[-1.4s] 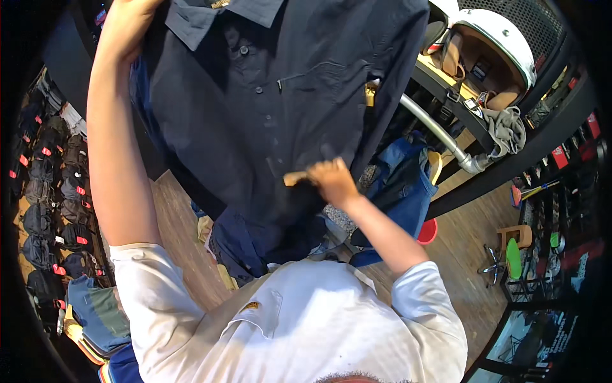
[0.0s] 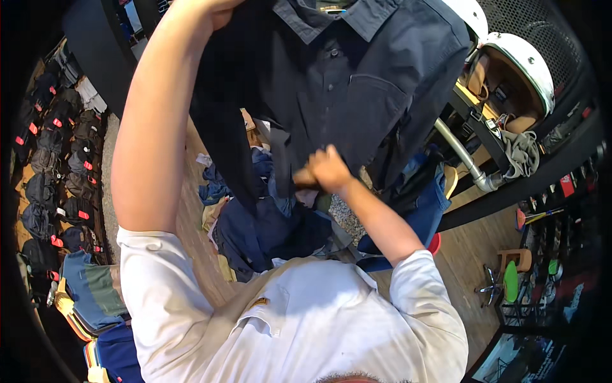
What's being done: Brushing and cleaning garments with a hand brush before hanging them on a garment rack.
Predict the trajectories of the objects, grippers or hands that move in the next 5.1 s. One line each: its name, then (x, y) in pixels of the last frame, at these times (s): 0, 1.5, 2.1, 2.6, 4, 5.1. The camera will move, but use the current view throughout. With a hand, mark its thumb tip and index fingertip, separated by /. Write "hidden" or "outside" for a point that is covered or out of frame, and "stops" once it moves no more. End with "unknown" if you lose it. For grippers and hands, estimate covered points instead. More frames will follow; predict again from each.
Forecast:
dark navy shirt on wooden hanger: (325, 96) (298, 172) (300, 179) (305, 176) (307, 157) (277, 184)
wooden hand brush: (306, 177) (374, 115) (321, 134) (378, 111) (246, 211) (285, 141)
left hand: outside (240, 161)/(232, 150) (245, 177)/(238, 170) (250, 163)/(249, 157) (242, 90)/(259, 85) (211, 165)/(224, 150)
right hand: (321, 173)/(319, 171) (365, 134)/(373, 115) (316, 160)/(322, 144) (366, 133)/(378, 111) (259, 217)/(248, 202) (290, 167)/(289, 144)

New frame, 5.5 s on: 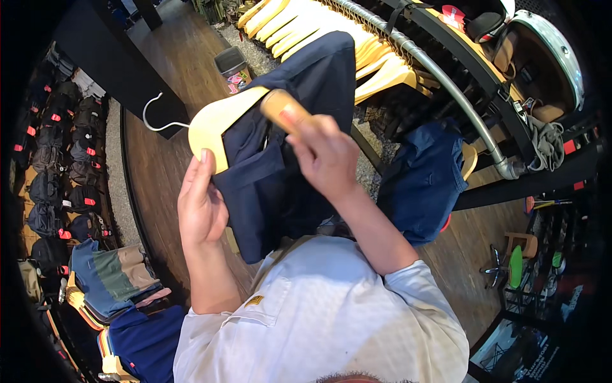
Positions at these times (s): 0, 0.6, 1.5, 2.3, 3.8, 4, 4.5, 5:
dark navy shirt on wooden hanger: (282, 158) (298, 140) (259, 115) (294, 141) (290, 151) (279, 170) (264, 175) (272, 193)
wooden hand brush: (288, 113) (264, 212) (277, 184) (347, 65) (377, 69) (285, 118) (298, 163) (302, 161)
left hand: (203, 157)/(217, 136) (191, 145)/(207, 125) (216, 133)/(218, 117) (243, 121)/(252, 117) (213, 151)/(229, 151) (221, 153)/(235, 151) (235, 132)/(246, 125) (255, 137)/(259, 117)
right hand: (289, 145)/(286, 121) (284, 216)/(264, 205) (275, 196)/(269, 162) (318, 86)/(352, 62) (361, 74)/(379, 56) (295, 127)/(302, 93) (292, 126)/(301, 126) (298, 123)/(298, 120)

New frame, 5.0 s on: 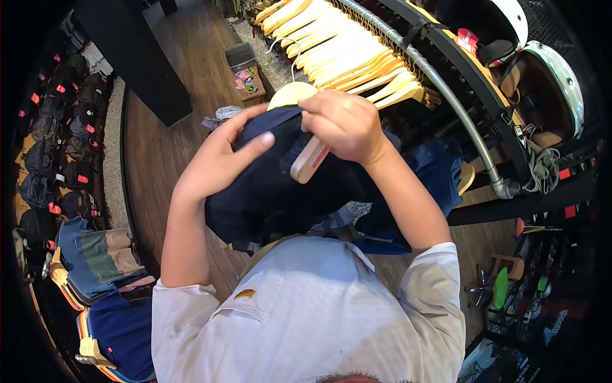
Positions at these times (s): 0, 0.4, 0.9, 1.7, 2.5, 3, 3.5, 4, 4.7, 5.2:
dark navy shirt on wooden hanger: (277, 187) (288, 176) (293, 157) (293, 166) (290, 142) (289, 171) (264, 117) (237, 91) (267, 85) (259, 94)
wooden hand brush: (310, 159) (327, 93) (340, 101) (310, 107) (342, 80) (265, 138) (359, 34) (297, 88) (347, 54) (308, 8)
left hand: (268, 130)/(272, 112) (269, 126)/(266, 126) (250, 121)/(252, 126) (254, 131)/(248, 118) (237, 104)/(240, 98) (245, 97)/(258, 84) (200, 2)/(211, 0) outside outside outside
right hand: (310, 123)/(312, 119) (304, 102)/(328, 95) (327, 119)/(340, 94) (315, 127)/(323, 97) (324, 103)/(355, 75) (258, 168)/(261, 137) (349, 58)/(360, 31) (328, 113)/(334, 89) (344, 83)/(358, 68) (305, 45)/(313, 11)

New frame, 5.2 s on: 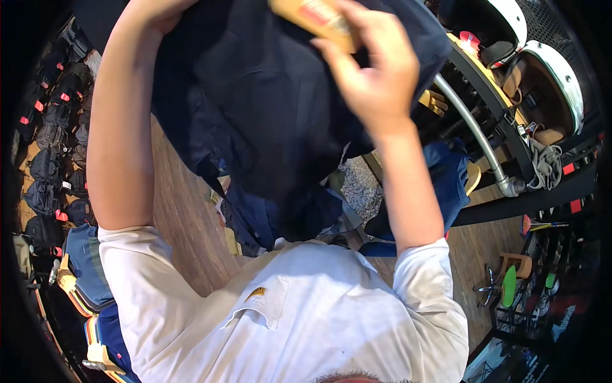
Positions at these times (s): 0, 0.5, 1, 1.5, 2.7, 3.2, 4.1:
dark navy shirt on wooden hanger: (273, 105) (292, 90) (286, 88) (264, 109) (264, 193) (272, 147) (298, 175)
wooden hand brush: (316, 19) (247, 205) (275, 209) (369, 146) (274, 115) (302, 33) (371, 27)
left hand: outside outside outside (164, 31)/(180, 33) (236, 128)/(234, 117) (208, 100)/(202, 77) (300, 120)/(307, 102)
right hand: (313, 55)/(321, 22) (271, 195)/(262, 190) (286, 205)/(276, 196) (364, 150)/(375, 149) (248, 133)/(252, 116) (276, 68)/(284, 45) (354, 44)/(359, 5)

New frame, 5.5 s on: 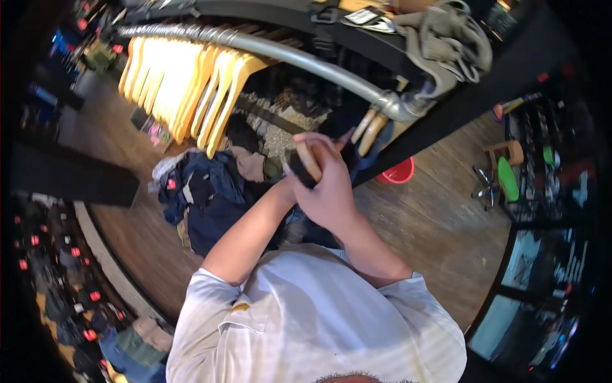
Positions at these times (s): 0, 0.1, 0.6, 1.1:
wooden hand brush: (306, 163) (305, 157) (251, 178) (233, 94)
left hand: (337, 164)/(341, 135) (333, 176)/(335, 148) (240, 209)/(224, 192) (232, 173)/(209, 131)
right hand: (294, 172)/(301, 144) (290, 162)/(295, 140) (238, 191)/(244, 175) (235, 110)/(241, 72)

